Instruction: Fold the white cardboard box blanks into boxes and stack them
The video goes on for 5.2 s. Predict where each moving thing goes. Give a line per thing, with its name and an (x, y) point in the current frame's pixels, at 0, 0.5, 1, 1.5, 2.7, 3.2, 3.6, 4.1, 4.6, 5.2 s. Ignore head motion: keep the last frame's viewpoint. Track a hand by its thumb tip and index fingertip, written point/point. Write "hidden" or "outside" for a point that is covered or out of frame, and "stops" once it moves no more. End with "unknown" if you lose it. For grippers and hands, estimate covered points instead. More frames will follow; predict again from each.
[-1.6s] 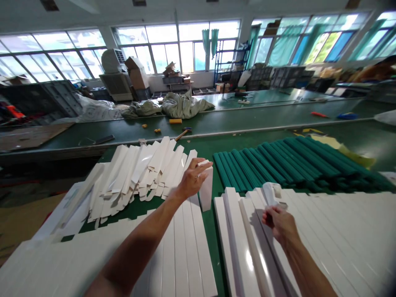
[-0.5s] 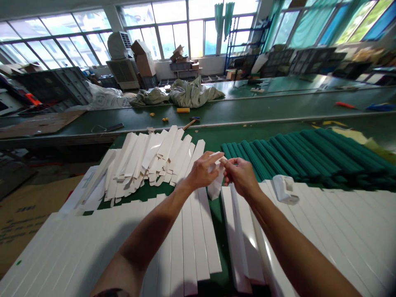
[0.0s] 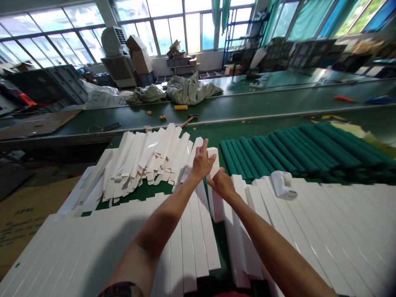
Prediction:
long white cardboard box: (215, 186) (219, 223) (221, 236) stops
long white cardboard box: hidden hidden (195, 155) (207, 158) (239, 196) (241, 190) (238, 190) (237, 190) (231, 183) (227, 186)
bundle of green sticks: (231, 159) (231, 159) (231, 159) (230, 150) hidden outside hidden outside hidden (242, 162)
left hand: (214, 157)/(209, 145) (212, 184)/(210, 175) (199, 173)/(192, 164) (205, 151)/(207, 151) (255, 232)/(234, 189) (260, 214)/(232, 181) (255, 207)/(229, 178) (254, 206)/(224, 177) (246, 196)/(222, 175) (243, 198)/(216, 174)
right hand: (209, 178)/(217, 174) (211, 202)/(215, 202) (224, 165)/(227, 165) (224, 160)/(227, 161) unknown

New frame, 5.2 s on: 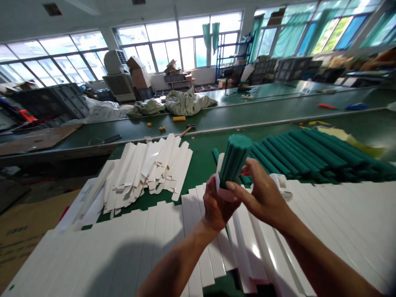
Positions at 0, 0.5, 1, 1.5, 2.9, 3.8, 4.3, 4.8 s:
long white cardboard box: (225, 186) (224, 181) (223, 188) (224, 189) (227, 188) (229, 195) (229, 195) (223, 196)
bundle of green sticks: (234, 161) (226, 180) hidden hidden hidden hidden hidden hidden
left hand: (240, 197)/(215, 176) (234, 201)/(215, 173) (215, 178)/(214, 171) (228, 189)/(228, 171) (225, 187)/(237, 172) (227, 186)/(238, 171) (227, 184)/(238, 170) (225, 183)/(230, 169)
right hand: (231, 183)/(235, 162) (230, 175)/(218, 173) (227, 173)/(222, 172) (218, 193)/(230, 167) (211, 195)/(228, 159) (291, 183)/(289, 189) (291, 187)/(287, 189) (282, 196)/(287, 201)

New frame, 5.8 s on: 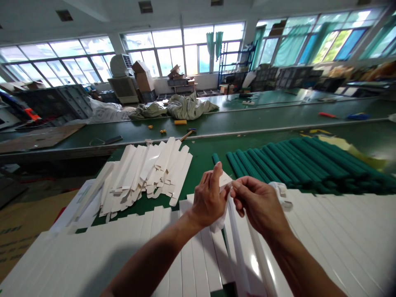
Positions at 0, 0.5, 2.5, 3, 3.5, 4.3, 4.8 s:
long white cardboard box: (220, 246) (220, 246) (211, 248) (214, 238) (214, 237) (217, 238) (219, 242)
long white cardboard box: (221, 202) (225, 197) hidden (224, 217) (224, 177) (227, 176) (228, 177)
row of long white boxes: (121, 256) (121, 256) (107, 286) (93, 280) (105, 263) (119, 250) (121, 245)
left hand: (228, 185)/(221, 163) (228, 189)/(234, 174) (221, 232)/(219, 226) (211, 214)/(212, 212) (206, 187)/(207, 181) (216, 195)/(214, 190) (215, 200)/(214, 195)

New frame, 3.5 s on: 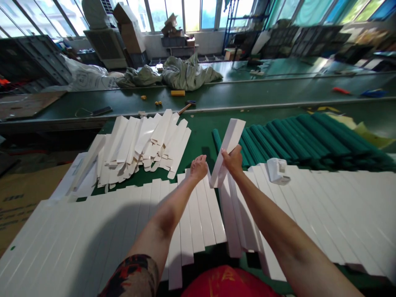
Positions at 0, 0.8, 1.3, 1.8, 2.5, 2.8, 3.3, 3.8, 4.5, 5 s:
long white cardboard box: (226, 153) (229, 152) (229, 153) (228, 153) (229, 149) (228, 148) (248, 153) (260, 166) (256, 169) (226, 199)
row of long white boxes: (105, 231) (118, 220) (120, 216) (122, 214) (125, 212) (125, 212) (127, 216) (131, 220) (137, 215) (111, 235)
left hand: (206, 163)/(207, 157) (215, 171)/(214, 166) (214, 175)/(213, 171) unknown
right hand: (223, 149)/(231, 147) (227, 146)/(234, 147) (228, 148)/(233, 148) (223, 151)/(232, 149) (226, 144)/(233, 144) (226, 143)/(232, 142) (249, 147)/(253, 148) (258, 159)/(261, 158) (255, 161)/(258, 158) (217, 186)/(224, 182)

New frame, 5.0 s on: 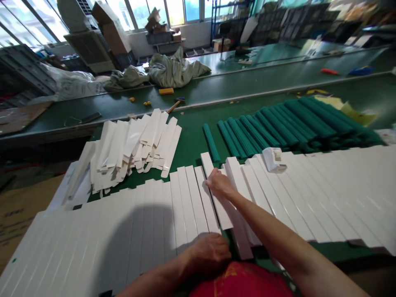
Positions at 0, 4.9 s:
left hand: (227, 259)/(222, 259) (91, 165)/(86, 168)
right hand: (207, 179)/(214, 174) (164, 140)/(171, 144)

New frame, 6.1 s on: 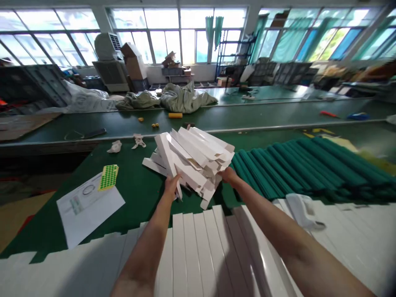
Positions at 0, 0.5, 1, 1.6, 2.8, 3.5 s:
pile of flat white box blanks: (193, 161) (199, 162) (206, 164) stops
group of long white boxes: (272, 252) (272, 252) (279, 276) (269, 280) (278, 282) (261, 296)
right hand: (215, 168)/(217, 171) (283, 179)/(286, 185) (334, 245)/(338, 233) (323, 279)/(326, 247) (340, 246)/(342, 240) (311, 274)/(312, 244)

